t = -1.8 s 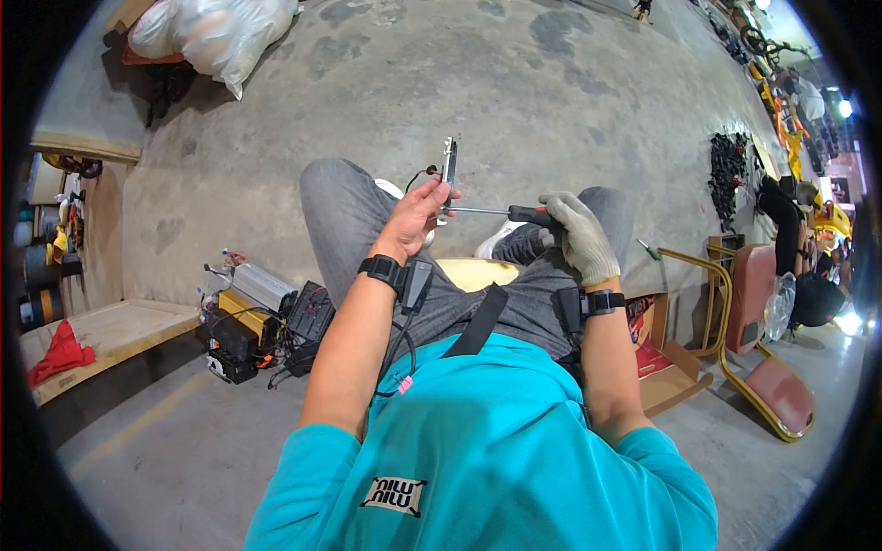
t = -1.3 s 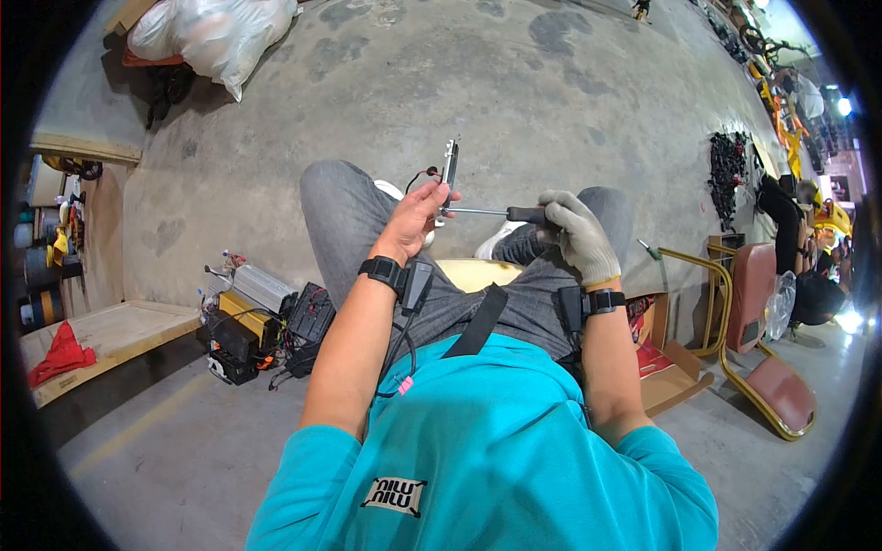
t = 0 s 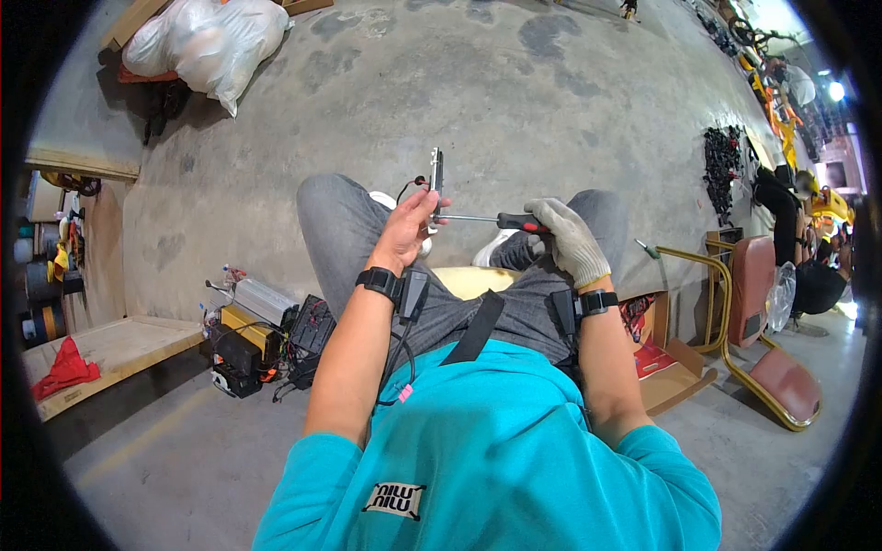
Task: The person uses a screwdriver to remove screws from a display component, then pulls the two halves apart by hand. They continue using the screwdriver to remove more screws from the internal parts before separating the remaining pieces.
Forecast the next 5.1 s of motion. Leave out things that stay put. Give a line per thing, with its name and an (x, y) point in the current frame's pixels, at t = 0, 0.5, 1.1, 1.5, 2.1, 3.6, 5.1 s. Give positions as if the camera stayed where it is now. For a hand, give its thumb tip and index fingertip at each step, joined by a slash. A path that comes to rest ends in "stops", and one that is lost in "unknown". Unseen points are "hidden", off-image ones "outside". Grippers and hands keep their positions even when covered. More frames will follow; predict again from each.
black and white display unit with cable: (437, 186) (437, 186) (437, 187) (437, 186) (436, 186) (467, 217) (482, 204)
screwdriver with black and red handle: (504, 220) (503, 221) (504, 220) (505, 219) (502, 222) (557, 198) (548, 202)
left hand: (434, 192)/(442, 193) (434, 193)/(441, 195) (436, 193)/(442, 194) (435, 193)/(443, 195) (434, 192)/(440, 194) (454, 214)/(465, 224) (448, 203)/(448, 199)

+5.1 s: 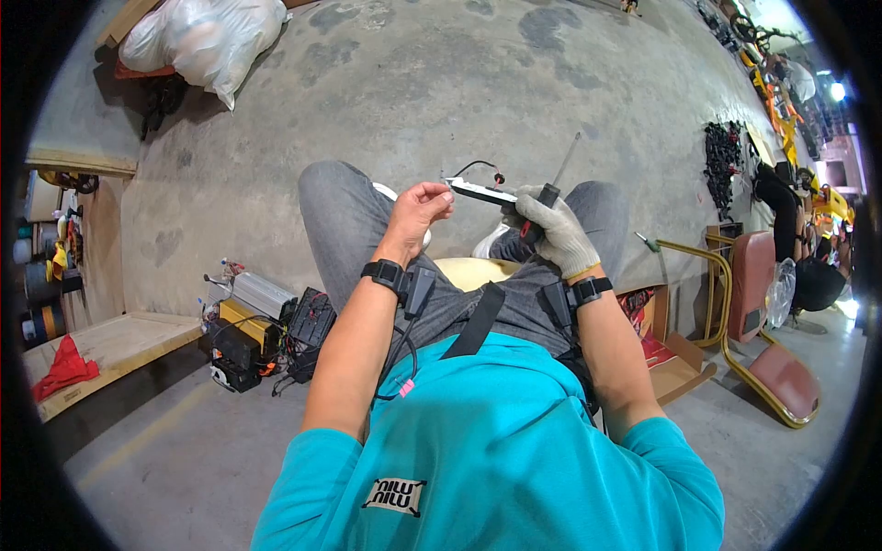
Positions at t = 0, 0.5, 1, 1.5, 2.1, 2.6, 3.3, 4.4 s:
black and white display unit with cable: (482, 194) (477, 196) (474, 197) (471, 198) (471, 205) (472, 204) (471, 205) (512, 162)
screwdriver with black and red handle: (550, 193) (544, 195) (540, 196) (537, 198) (522, 208) (524, 208) (519, 209) (546, 192)
left hand: (449, 193)/(448, 189) (444, 193)/(444, 191) (443, 190)/(442, 189) (440, 191)/(440, 189) (441, 194)/(441, 193) (445, 196)/(445, 193) (442, 196)/(441, 193) (441, 200)/(444, 211)
right hand: (524, 198)/(516, 195) (517, 203)/(506, 198) (515, 200)/(504, 200) (509, 208)/(502, 212) (501, 226)/(501, 227) (502, 220)/(504, 226) (500, 221)/(492, 217) (524, 193)/(522, 200)

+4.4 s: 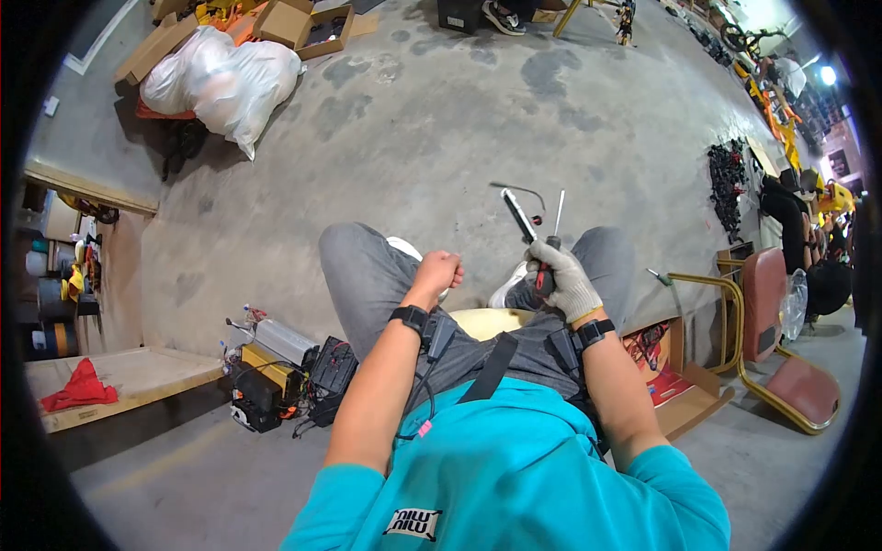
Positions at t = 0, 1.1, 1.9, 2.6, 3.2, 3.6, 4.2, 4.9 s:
black and white display unit with cable: (520, 218) (531, 217) (519, 216) (495, 285) (466, 256) (455, 245) (450, 247) (447, 239)
screwdriver with black and red handle: (553, 244) (558, 244) (552, 241) (523, 269) (525, 253) (521, 254) (522, 251) (514, 257)
left hand: (456, 255)/(459, 266) (460, 255)/(462, 255) (449, 233)/(453, 228) (495, 300)/(499, 265) (455, 239)/(478, 256) (436, 231)/(468, 232) (431, 229)/(466, 235) (435, 227)/(463, 228)
right hand: (532, 246)/(531, 252) (544, 242)/(541, 248) (536, 241)/(533, 249) (515, 294)/(516, 297) (511, 253)/(507, 259) (510, 257)/(503, 260) (505, 260)/(504, 262) (499, 262)/(496, 265)

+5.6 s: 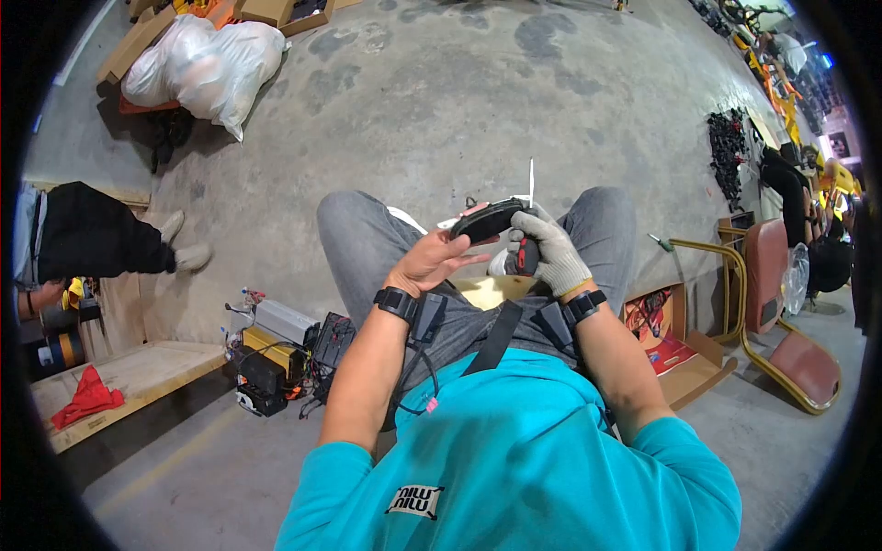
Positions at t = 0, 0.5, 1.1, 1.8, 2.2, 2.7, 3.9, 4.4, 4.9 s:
black and white display unit with cable: (488, 222) (487, 247) (472, 239) (470, 237) (469, 236) (466, 237) (457, 228) stops
screwdriver with black and red handle: (529, 214) (525, 215) (516, 229) (515, 231) (508, 232) (509, 232) (502, 234) (516, 222) (531, 219)
left hand: (470, 236)/(483, 207) (482, 228)/(501, 215) (472, 226)/(477, 209) (469, 220)/(474, 210) (462, 215)/(475, 212) (462, 218)/(469, 209) (452, 211)/(453, 202) (450, 207)/(457, 197) (440, 203)/(465, 204)
right hand: (517, 216)/(512, 204) (511, 229)/(504, 217) (505, 227)/(497, 221) (508, 238)/(505, 224) (507, 236)/(500, 230) (506, 235)/(499, 224) (501, 235)/(493, 227) (523, 240)/(514, 222) (558, 239)/(548, 216)

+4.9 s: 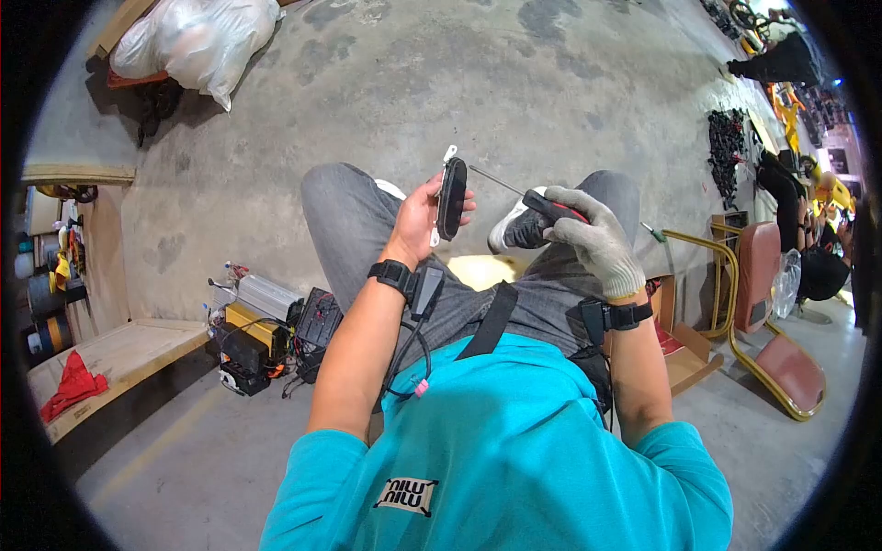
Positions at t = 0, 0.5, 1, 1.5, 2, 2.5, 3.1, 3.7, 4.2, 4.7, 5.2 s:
left hand: (435, 177)/(461, 179) (438, 188)/(457, 171) (444, 181)/(458, 173) (448, 183)/(456, 169) (448, 184)/(452, 167) (445, 184)/(450, 168) (448, 186)/(450, 171) (446, 185)/(448, 170) (448, 186)/(448, 172) (451, 187)/(449, 174) (451, 194)/(448, 181)
right hand: (560, 221)/(550, 197) (577, 201)/(567, 194) (570, 201)/(562, 191) (576, 195)/(559, 201) (574, 198)/(558, 197) (575, 189)/(558, 187) (574, 189)/(558, 186) (567, 190)/(553, 185) (571, 187)/(558, 180) (572, 191)/(559, 184) (573, 196)/(559, 190)

